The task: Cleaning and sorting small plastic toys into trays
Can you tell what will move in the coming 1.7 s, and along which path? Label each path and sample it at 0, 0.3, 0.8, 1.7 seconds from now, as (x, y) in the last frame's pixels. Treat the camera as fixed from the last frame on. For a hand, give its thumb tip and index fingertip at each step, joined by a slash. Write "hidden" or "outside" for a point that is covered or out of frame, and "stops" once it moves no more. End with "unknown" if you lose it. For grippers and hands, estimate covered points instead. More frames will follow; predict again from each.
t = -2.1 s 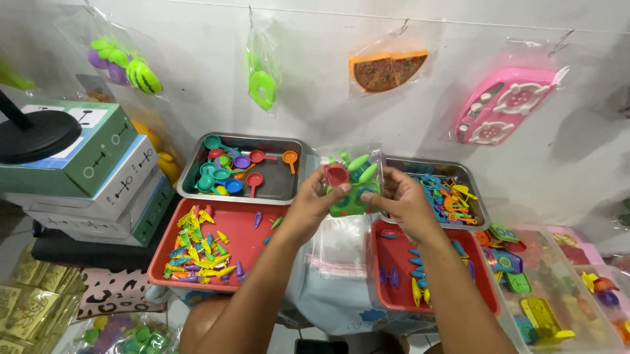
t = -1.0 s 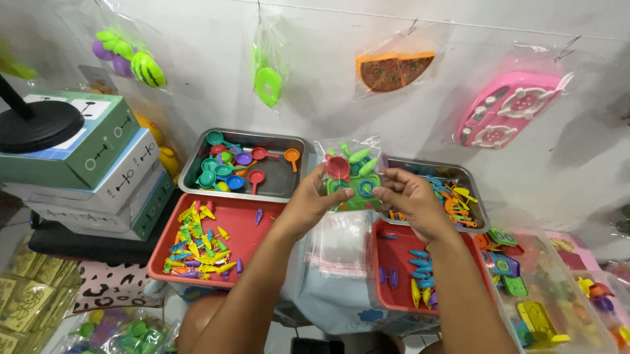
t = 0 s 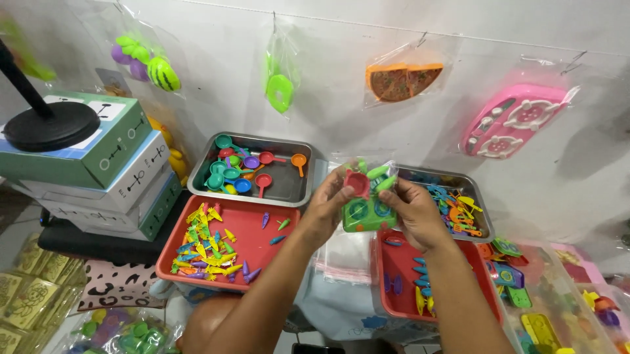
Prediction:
clear bag with green toy kitchen set: (367, 197) (358, 203) (350, 204) (351, 201)
left hand: (354, 189)/(358, 166) (326, 178)/(356, 179) (319, 178)/(364, 175) (334, 176)/(372, 173)
right hand: (379, 192)/(377, 183) (363, 202)/(375, 180) (331, 213)/(343, 171) (335, 211)/(343, 171)

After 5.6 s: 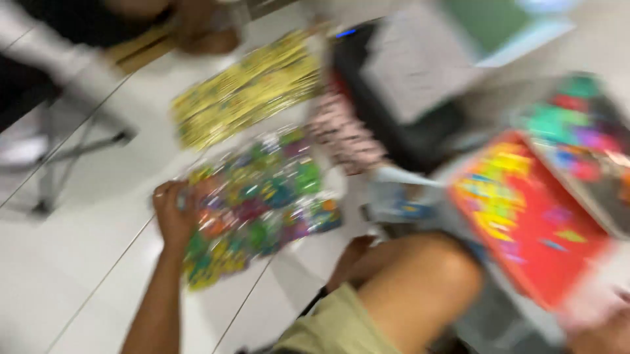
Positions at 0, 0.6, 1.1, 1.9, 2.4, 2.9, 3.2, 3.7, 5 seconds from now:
left hand: (195, 196)/(186, 186) (605, 264)/outside (584, 315)/(577, 291) (617, 255)/outside unknown
right hand: outside (629, 321)/outside (599, 321)/(606, 313) outside outside outside outside outside outside

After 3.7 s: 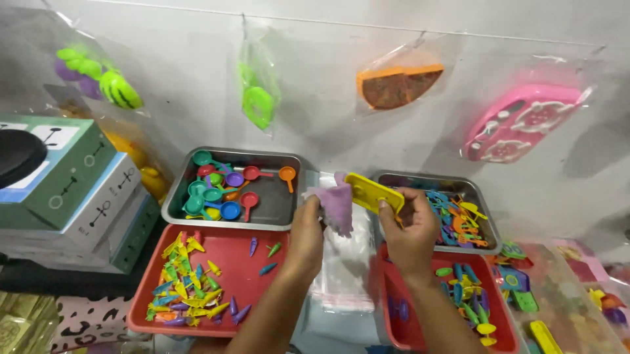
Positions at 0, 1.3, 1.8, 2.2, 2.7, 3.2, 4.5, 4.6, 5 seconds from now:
purple and grey cloth: (336, 205) (362, 208) (355, 205) (353, 201) (363, 219) (367, 213) (373, 215) (396, 216) (366, 191)
yellow toy stove with blue burners: (374, 194) (382, 203) (383, 228) (379, 219) (392, 217) (387, 216) (403, 228) (391, 203) (387, 235)
left hand: (315, 196)/(333, 203) (363, 237)/(375, 240) (369, 237)/(373, 199) (377, 238)/(369, 206) (397, 261)/(388, 229) (402, 273)/(387, 225) (399, 273)/(387, 222) (410, 290)/(400, 241) (381, 246)/(381, 206)
right hand: (383, 207)/(391, 196) (378, 231)/(380, 191) (383, 237)/(378, 210) (388, 230)/(380, 202) (392, 229)/(392, 190) (396, 226)/(385, 186) (434, 229)/(392, 192) (448, 228)/(401, 189) (418, 228)/(386, 209)

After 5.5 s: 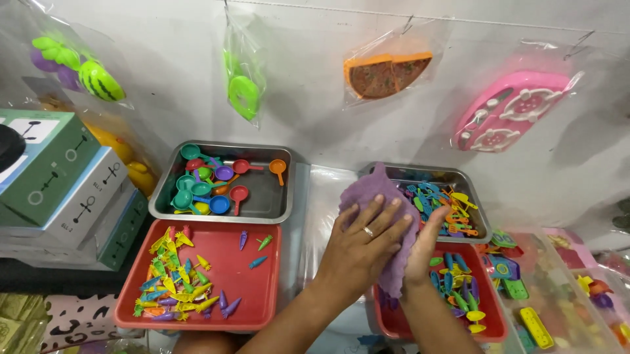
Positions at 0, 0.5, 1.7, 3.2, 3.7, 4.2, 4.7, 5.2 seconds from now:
purple and grey cloth: (380, 214) (362, 203) (326, 209) hidden hidden hidden (383, 205) (359, 212)
yellow toy stove with blue burners: hidden hidden (352, 202) hidden hidden (352, 223) stops
small orange toy pot: hidden hidden hidden (602, 279) (624, 298) outside (513, 239) (380, 219)
left hand: (394, 243)/(406, 217) (365, 223)/(353, 195) (324, 190)/(318, 232) unknown
right hand: (446, 212)/(378, 192) (400, 240)/(359, 203) (357, 229)/(355, 212) (613, 283)/(615, 280) (629, 295)/(629, 296) outside (503, 255)/(516, 226) (369, 233)/(383, 205)

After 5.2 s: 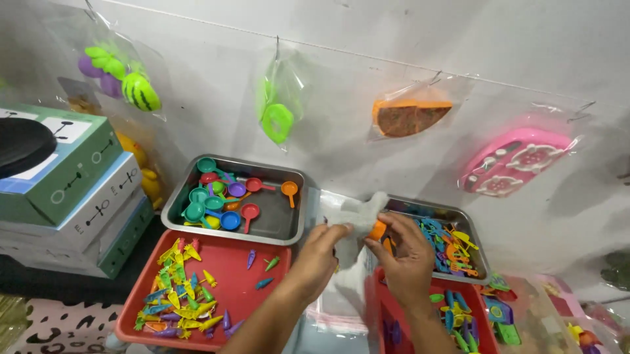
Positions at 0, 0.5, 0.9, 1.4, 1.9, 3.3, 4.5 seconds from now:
purple and grey cloth: (356, 224) (352, 206) (344, 213) (354, 196) (342, 211) (350, 242) (323, 224)
small orange toy pot: (377, 230) (376, 229) (377, 218) (369, 215) (367, 226) (358, 219) (334, 248)
left hand: (341, 229)/(351, 227) (350, 244)/(342, 262) (362, 241)/(342, 264) (352, 222)/(346, 256) (357, 233)/(345, 251) (344, 217)/(346, 232) (298, 197)/(314, 226)
right hand: (367, 244)/(378, 217) (368, 244)/(376, 217) (366, 229)/(375, 204) (359, 223)/(369, 201) (358, 243)/(369, 200) (351, 233)/(352, 203) (330, 261)/(325, 237)

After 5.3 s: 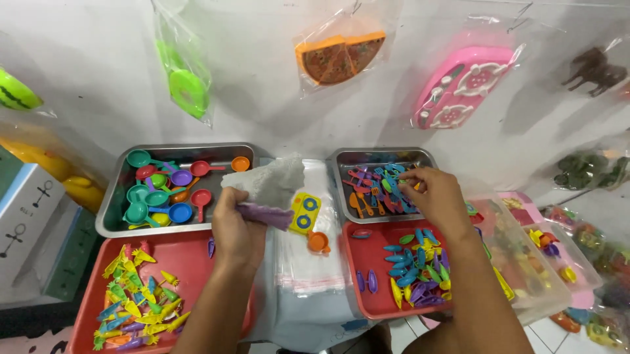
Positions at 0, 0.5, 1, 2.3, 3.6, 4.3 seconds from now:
purple and grey cloth: (266, 191) (275, 174) (285, 178) (311, 232) (316, 232) (320, 221)
pinkish-red toy spatula: hidden hidden (378, 159) (338, 211) (337, 225) (339, 204)
left hand: (244, 188)/(245, 190) (277, 188)/(291, 198) (268, 201)/(275, 205) (310, 214)/(299, 228) (320, 213)/(313, 228) (316, 224)/(313, 224)
right hand: (402, 190)/(402, 181) (364, 187)/(365, 180) (377, 162)/(375, 160) (341, 204)/(339, 189) (329, 219)/(326, 208) (342, 198)/(339, 194)

